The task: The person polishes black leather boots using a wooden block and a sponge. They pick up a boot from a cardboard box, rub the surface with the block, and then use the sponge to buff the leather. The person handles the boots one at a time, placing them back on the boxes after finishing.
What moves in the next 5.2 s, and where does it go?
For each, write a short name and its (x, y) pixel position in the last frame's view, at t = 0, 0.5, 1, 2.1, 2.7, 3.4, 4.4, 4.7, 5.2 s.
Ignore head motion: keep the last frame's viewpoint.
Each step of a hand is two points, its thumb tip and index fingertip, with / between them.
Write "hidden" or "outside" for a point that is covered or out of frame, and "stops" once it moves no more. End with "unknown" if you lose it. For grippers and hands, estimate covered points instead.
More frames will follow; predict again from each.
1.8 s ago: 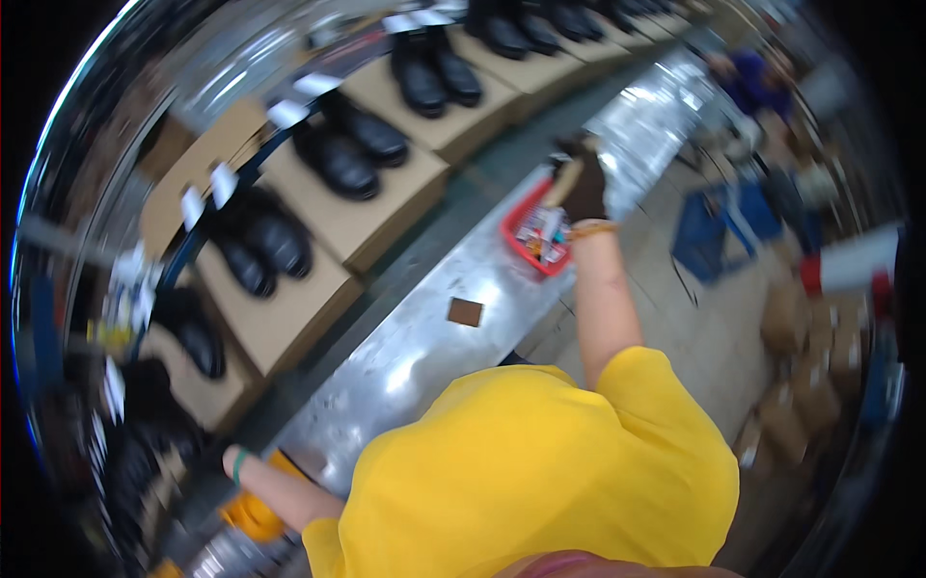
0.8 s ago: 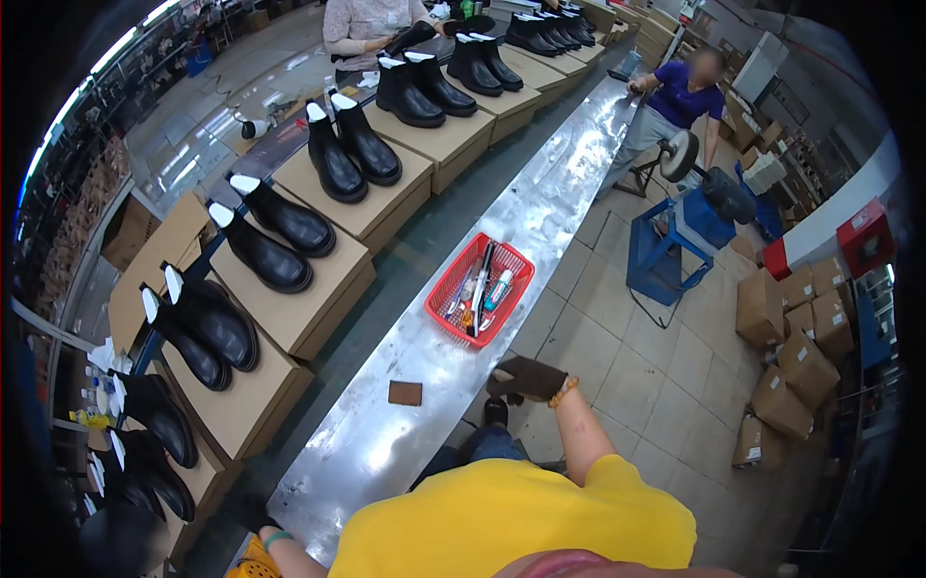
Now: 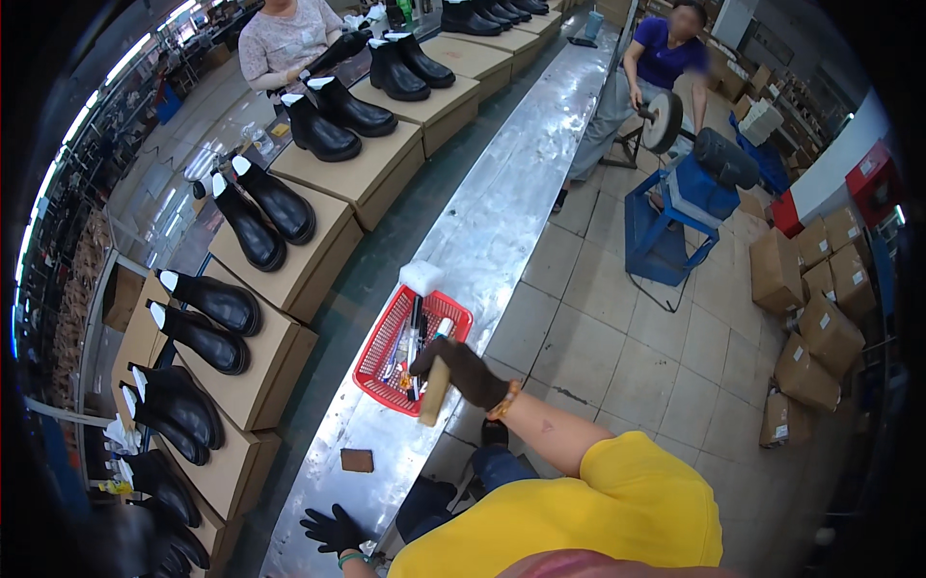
wooden brush: (435, 387) (339, 451) (347, 452) (354, 459) (355, 462) (352, 466) (342, 454) (346, 453) (356, 449)
left hand: (335, 507)/(306, 511) (356, 517)/(314, 501) (347, 514)/(308, 503) (352, 503)/(331, 500) (359, 499)/(340, 495) (362, 511)/(348, 508) (388, 573)/(381, 555) (353, 570)/(343, 559) (338, 538)/(319, 532)
right hand: (436, 341)/(420, 369) (342, 479)/(338, 470) (365, 474)/(351, 472) (388, 479)/(369, 476) (388, 480)/(370, 478) (385, 484)/(364, 482) (366, 474)/(348, 458) (372, 469)/(358, 459) (377, 455)/(365, 441)

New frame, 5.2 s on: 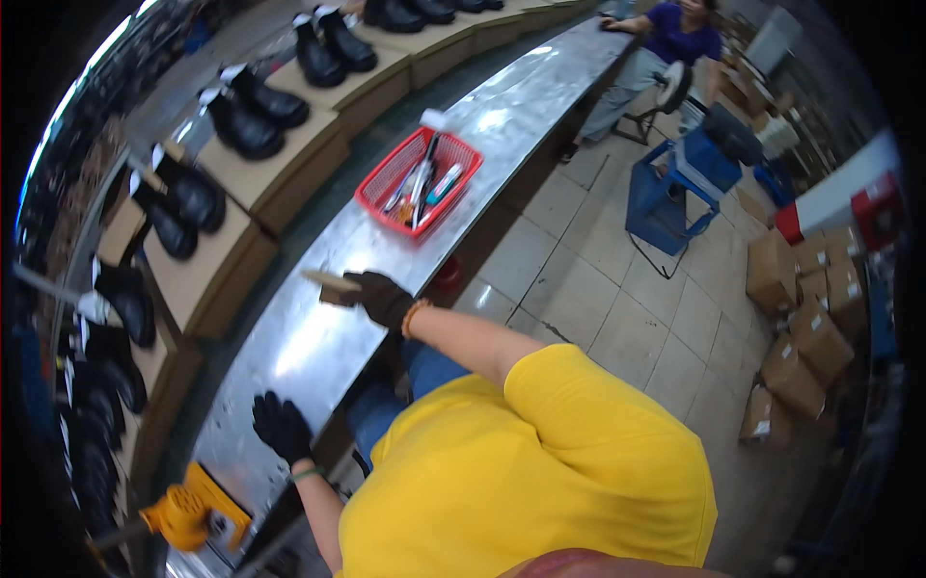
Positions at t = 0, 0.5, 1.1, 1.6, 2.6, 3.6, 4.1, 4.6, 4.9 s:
left hand: (286, 405)/(268, 393) (286, 402)/(267, 393) (285, 407)/(267, 400) (284, 409)/(266, 403) (287, 408)/(265, 400) (257, 359)/(240, 353) (261, 366)/(238, 366) (267, 367)/(242, 356) (269, 364)/(240, 357)
right hand: (353, 290)/(344, 277) (361, 296)/(344, 281) (350, 321)/(339, 290) (348, 322)/(339, 296) (346, 325)/(337, 299) (343, 329)/(335, 308) stops

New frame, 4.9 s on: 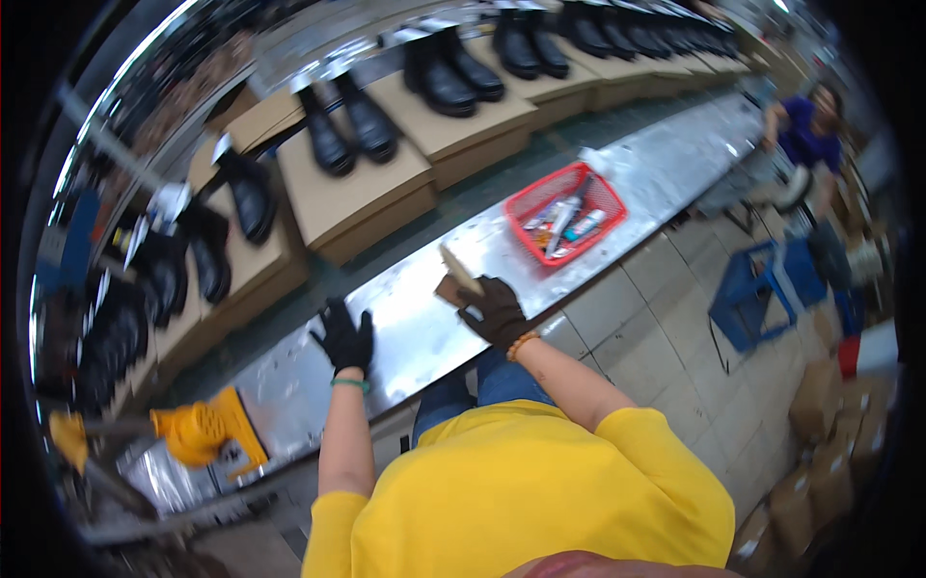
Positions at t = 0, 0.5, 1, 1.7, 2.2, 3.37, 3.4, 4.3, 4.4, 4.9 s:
left hand: (366, 316)/(337, 297) (386, 331)/(356, 312) (369, 308)/(341, 289) (361, 297)/(346, 291) (356, 296)/(345, 291) (344, 301)/(340, 294) stops

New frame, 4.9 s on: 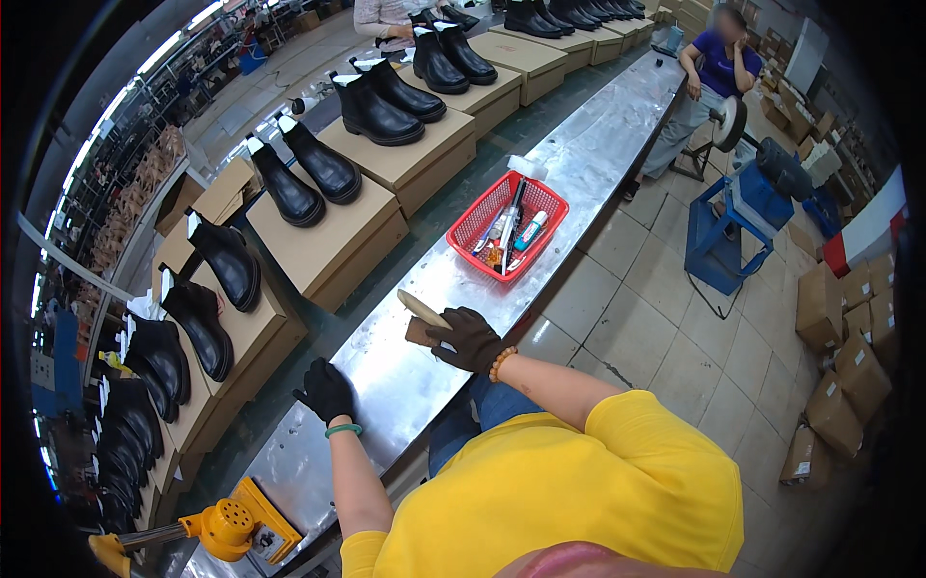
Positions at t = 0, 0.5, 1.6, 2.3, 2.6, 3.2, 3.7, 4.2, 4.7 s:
wooden brush: (425, 311) (422, 313) (417, 317) (414, 320) (412, 320) (410, 323) (409, 325) stops
left hand: (327, 367)/(321, 361) (325, 368)/(320, 363) (302, 377)/(280, 375) (318, 377)/(309, 374) (317, 378)/(309, 376) (316, 379)/(308, 376) (315, 381)/(307, 378) (313, 382)/(294, 377) (311, 382)/(286, 375)
right hand: (437, 350)/(431, 333) (435, 352)/(429, 336) (430, 356)/(423, 340) (426, 360)/(420, 342) (426, 360)/(419, 343) (424, 361)/(418, 346) (422, 364)/(415, 348) stops

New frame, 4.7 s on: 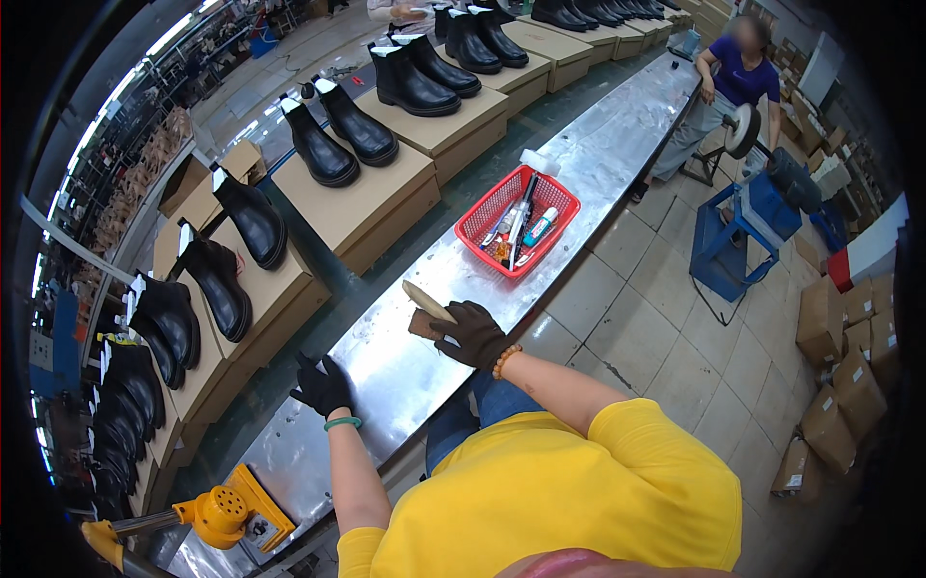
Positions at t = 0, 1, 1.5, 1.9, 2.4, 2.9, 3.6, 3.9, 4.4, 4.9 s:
wooden brush: (430, 303) (424, 306) (421, 309) (420, 310) (418, 312) stops
left hand: (324, 359)/(297, 350) (317, 360)/(287, 356) (317, 364)/(316, 370) (316, 366)/(314, 370) (311, 366)/(278, 361) (328, 368)/(317, 361) (333, 369)/(305, 352) (335, 370)/(326, 363) (329, 368)/(317, 360) (329, 368)/(317, 361)
right hand: (442, 345)/(435, 324) (437, 347)/(431, 330) (434, 349)/(428, 331) (432, 351)/(426, 334) (430, 354)/(423, 335) stops

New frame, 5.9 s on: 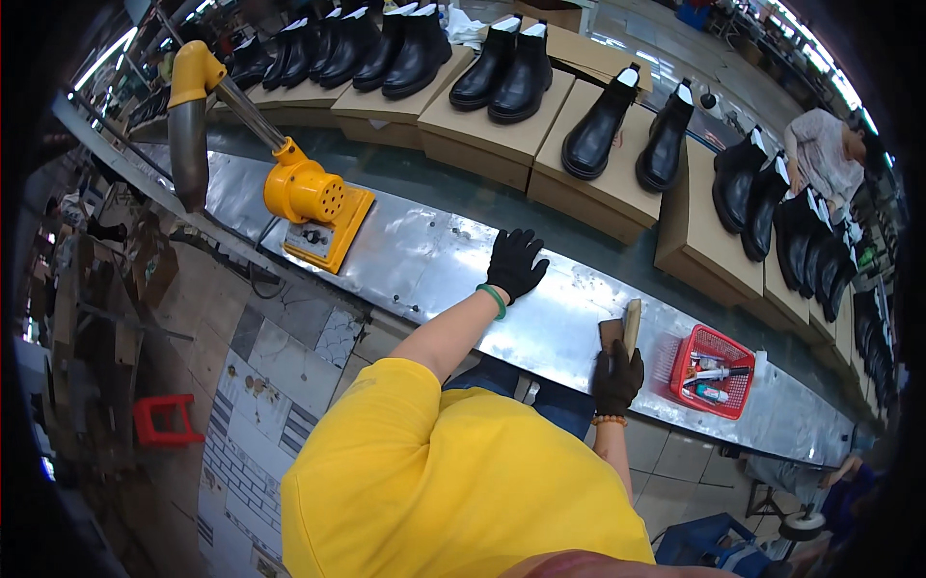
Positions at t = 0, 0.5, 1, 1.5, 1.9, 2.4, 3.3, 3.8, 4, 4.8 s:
wooden brush: (631, 331) (631, 334) (634, 346) (632, 351) (627, 335) (644, 340) (680, 344) stops
brown sponge block: (611, 335) (611, 335) (611, 335) (611, 335) (611, 335) (619, 342) (656, 294) (665, 317) (653, 302) (637, 307)
black leather boot: (379, 53) (379, 53) (365, 61) (376, 55) (328, 19) (529, 259) (625, 337) (625, 343) (622, 349) (621, 349)
left hand: (543, 261)/(538, 240) (410, 122)/(405, 122) (358, 94)/(338, 91) (362, 72)/(345, 67) (306, 1)/(282, 13) (505, 190)/(485, 160) (630, 297)/(624, 259) (625, 308)/(630, 270) (630, 318)/(627, 278) (623, 314)/(627, 275)
right hand: (603, 356)/(618, 342) (603, 362)/(619, 349) (606, 373)/(619, 360) (604, 376)/(616, 364) (597, 365)/(614, 348) (603, 363)/(625, 349) (641, 286)/(660, 268) (649, 314)/(664, 295) (635, 296)/(651, 274) (633, 296)/(639, 283)

